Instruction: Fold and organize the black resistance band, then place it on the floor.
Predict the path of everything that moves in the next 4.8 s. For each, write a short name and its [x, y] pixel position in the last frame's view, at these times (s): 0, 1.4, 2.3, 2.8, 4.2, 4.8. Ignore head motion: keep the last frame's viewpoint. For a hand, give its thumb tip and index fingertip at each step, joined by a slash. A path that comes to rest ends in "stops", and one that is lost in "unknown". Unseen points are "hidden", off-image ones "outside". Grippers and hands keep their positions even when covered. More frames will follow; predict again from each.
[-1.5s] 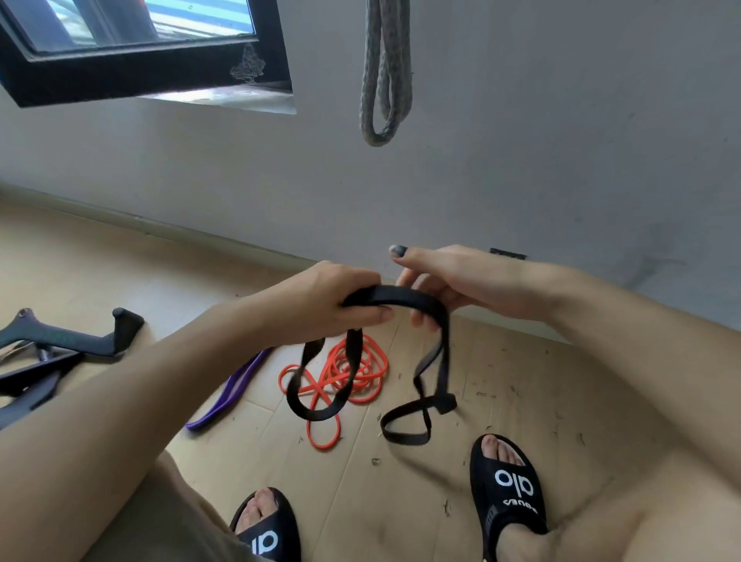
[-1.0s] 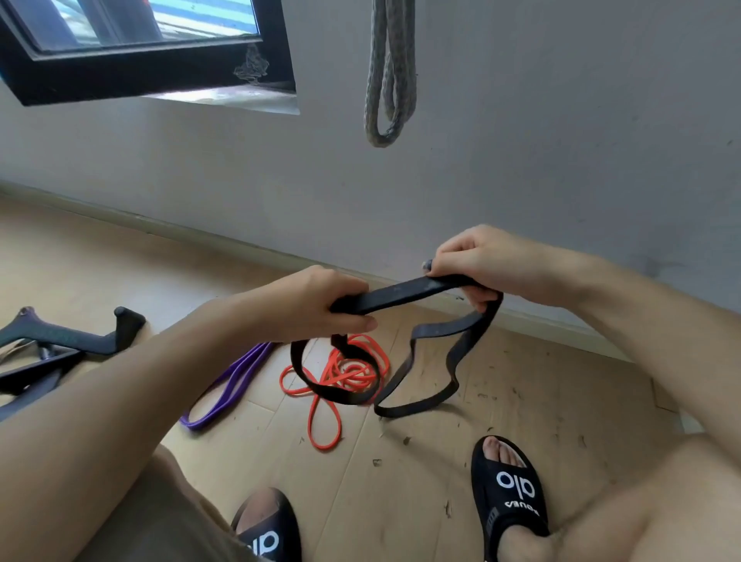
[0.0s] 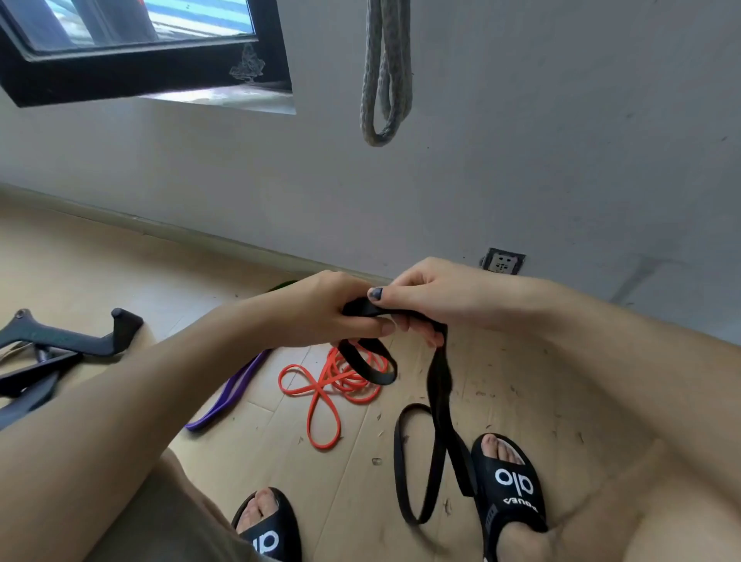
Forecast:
black resistance band: [439, 382] [476, 366] [488, 358] [462, 369] [448, 338] [430, 322]
left hand: [390, 323]/[380, 326] [350, 332]/[369, 305] [332, 285]/[356, 279] [385, 308]/[394, 264] [380, 260]/[377, 268] [396, 324]/[402, 293]
right hand: [366, 287]/[403, 322] [401, 268]/[419, 298] [432, 252]/[440, 281] [401, 266]/[414, 298] [430, 314]/[424, 293] [406, 302]/[384, 260]

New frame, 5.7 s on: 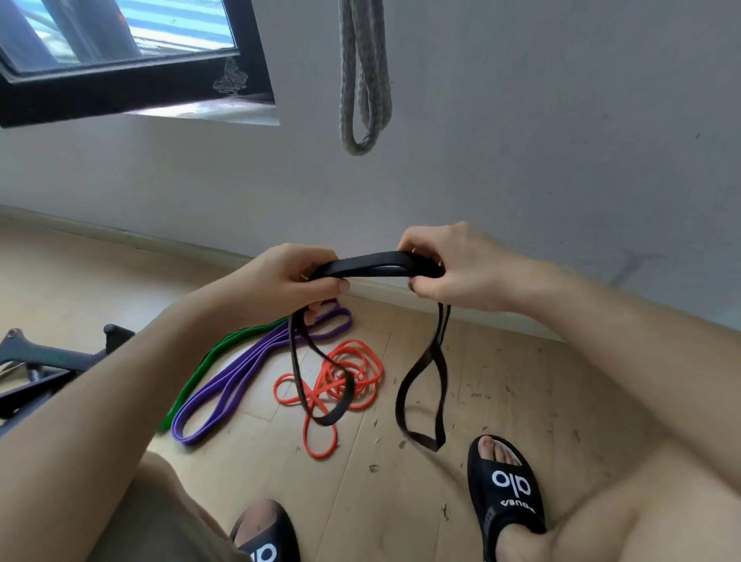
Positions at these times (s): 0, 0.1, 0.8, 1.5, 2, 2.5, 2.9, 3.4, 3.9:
black resistance band: [376, 264] [373, 268] [378, 265] [390, 256] [384, 257] [390, 258] [385, 266] [379, 294] [389, 306]
left hand: [346, 285]/[338, 294] [348, 282]/[333, 292] [361, 342]/[364, 338] [373, 293]/[382, 286] [396, 310]/[396, 293] [402, 314]/[397, 302] [414, 328]/[416, 304] [421, 317]/[429, 296] [431, 320]/[433, 313]
right hand: [407, 283]/[398, 268] [412, 296]/[398, 271] [396, 269]/[386, 244] [399, 273]/[394, 241] [385, 278]/[375, 241] [394, 277]/[388, 238] [391, 282]/[380, 244] [389, 259]/[391, 223] [401, 231]/[414, 198]

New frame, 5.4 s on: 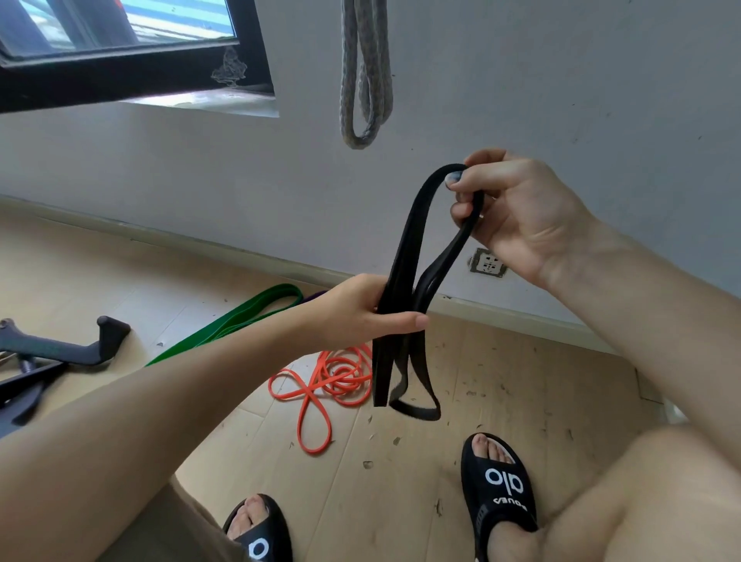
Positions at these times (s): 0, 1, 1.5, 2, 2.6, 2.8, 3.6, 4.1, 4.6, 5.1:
black resistance band: [403, 295] [428, 297] [417, 291] [421, 278] [425, 279] [417, 272] [437, 274] [393, 316] [398, 300] [386, 303]
left hand: [427, 317]/[407, 322] [451, 322]/[445, 308] [448, 308]/[437, 294] [447, 291]/[432, 280] [451, 286]/[436, 283] [431, 268]/[424, 274] [455, 282]/[455, 266] [427, 280]/[417, 294] [417, 298]/[411, 308] [410, 305]/[402, 305]
right hand: [447, 187]/[468, 159] [441, 160]/[455, 152] [446, 154]/[464, 147] [437, 153]/[460, 142] [437, 155]/[461, 138] [446, 150]/[471, 135] [445, 146]/[464, 143] [483, 176]/[495, 171] [496, 208]/[482, 211] [451, 282]/[453, 290]

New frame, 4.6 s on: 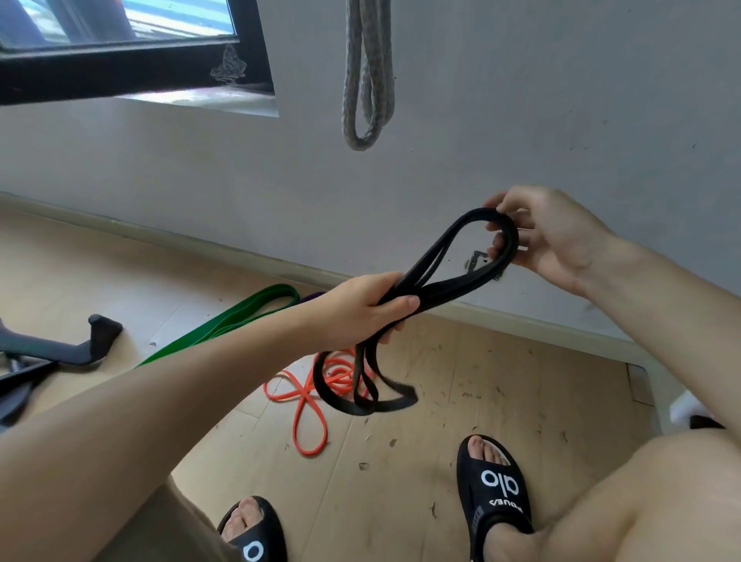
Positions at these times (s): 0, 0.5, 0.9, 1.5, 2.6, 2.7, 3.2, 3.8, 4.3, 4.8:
black resistance band: [399, 301] [387, 304] [393, 303] [390, 303] [405, 273] [404, 275] [404, 281] [405, 284] [405, 287] [405, 312]
left hand: [419, 300]/[413, 310] [412, 307]/[404, 307] [407, 315]/[419, 303] [395, 340]/[382, 320] [396, 326]/[411, 306] [400, 328]/[411, 311] [417, 347]/[409, 321] [418, 329]/[411, 326] [386, 319]/[378, 317] [370, 335]/[355, 335]
right hand: [498, 211]/[484, 214] [452, 284]/[454, 292] [402, 339]/[372, 294] [433, 281]/[414, 271] [431, 274]/[417, 268] [428, 274]/[415, 267] [426, 269]/[416, 265] [436, 259]/[429, 251] [458, 284]/[462, 281] [448, 328]/[454, 318]

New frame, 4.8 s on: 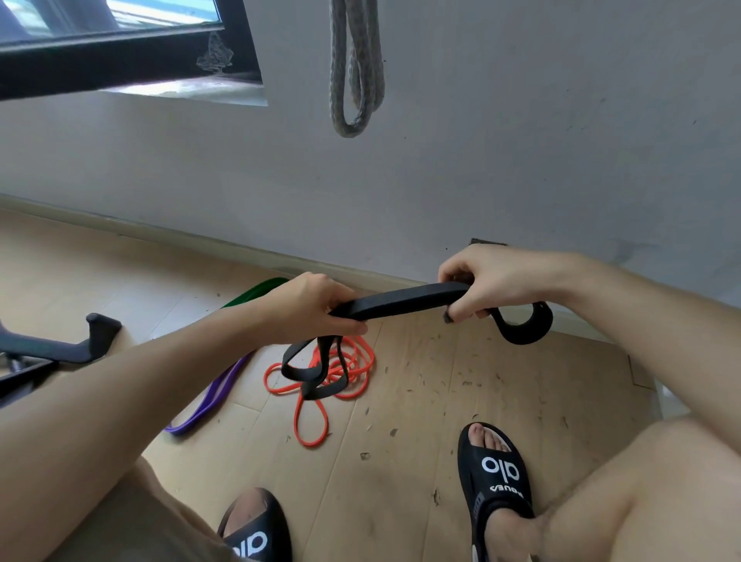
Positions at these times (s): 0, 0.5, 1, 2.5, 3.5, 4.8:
black resistance band: [399, 301] [394, 300] [370, 312] [205, 445] [186, 459] [197, 459]
left hand: [365, 325]/[349, 326] [350, 333]/[344, 326] [324, 325]/[311, 325] [170, 459]/[153, 474] [107, 488]/[115, 471] [148, 497]/[138, 475]
right hand: [443, 317]/[449, 306] [432, 298]/[455, 300] [413, 320]/[435, 325] [245, 408]/[248, 398] [261, 426]/[263, 407] [264, 417]/[262, 407]

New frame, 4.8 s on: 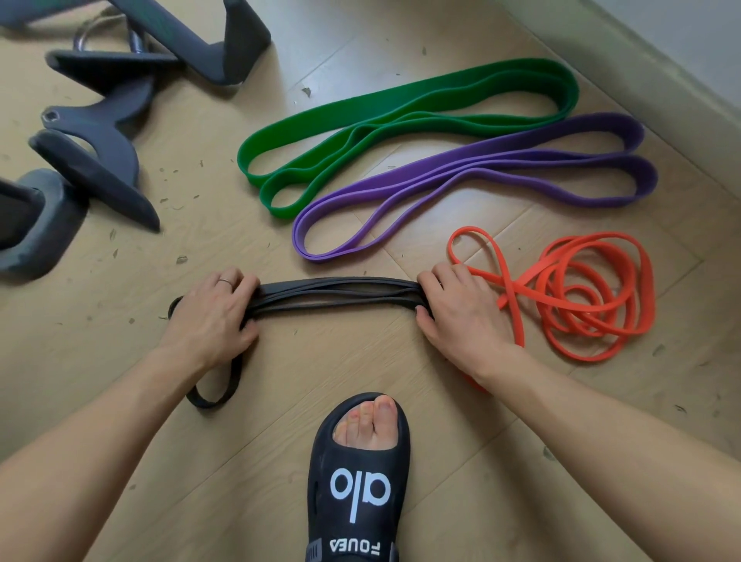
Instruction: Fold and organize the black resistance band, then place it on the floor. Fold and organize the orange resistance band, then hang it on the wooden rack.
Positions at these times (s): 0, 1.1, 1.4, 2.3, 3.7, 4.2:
orange resistance band: [567, 295] [567, 295] [567, 295] [603, 293] hidden hidden
left hand: [258, 322]/[253, 288] [241, 303]/[232, 293] [252, 311]/[236, 288] [435, 304]/[446, 270] unknown
right hand: [427, 309]/[430, 294] [436, 296]/[445, 284] [424, 300]/[442, 277] [541, 286]/[541, 274] unknown

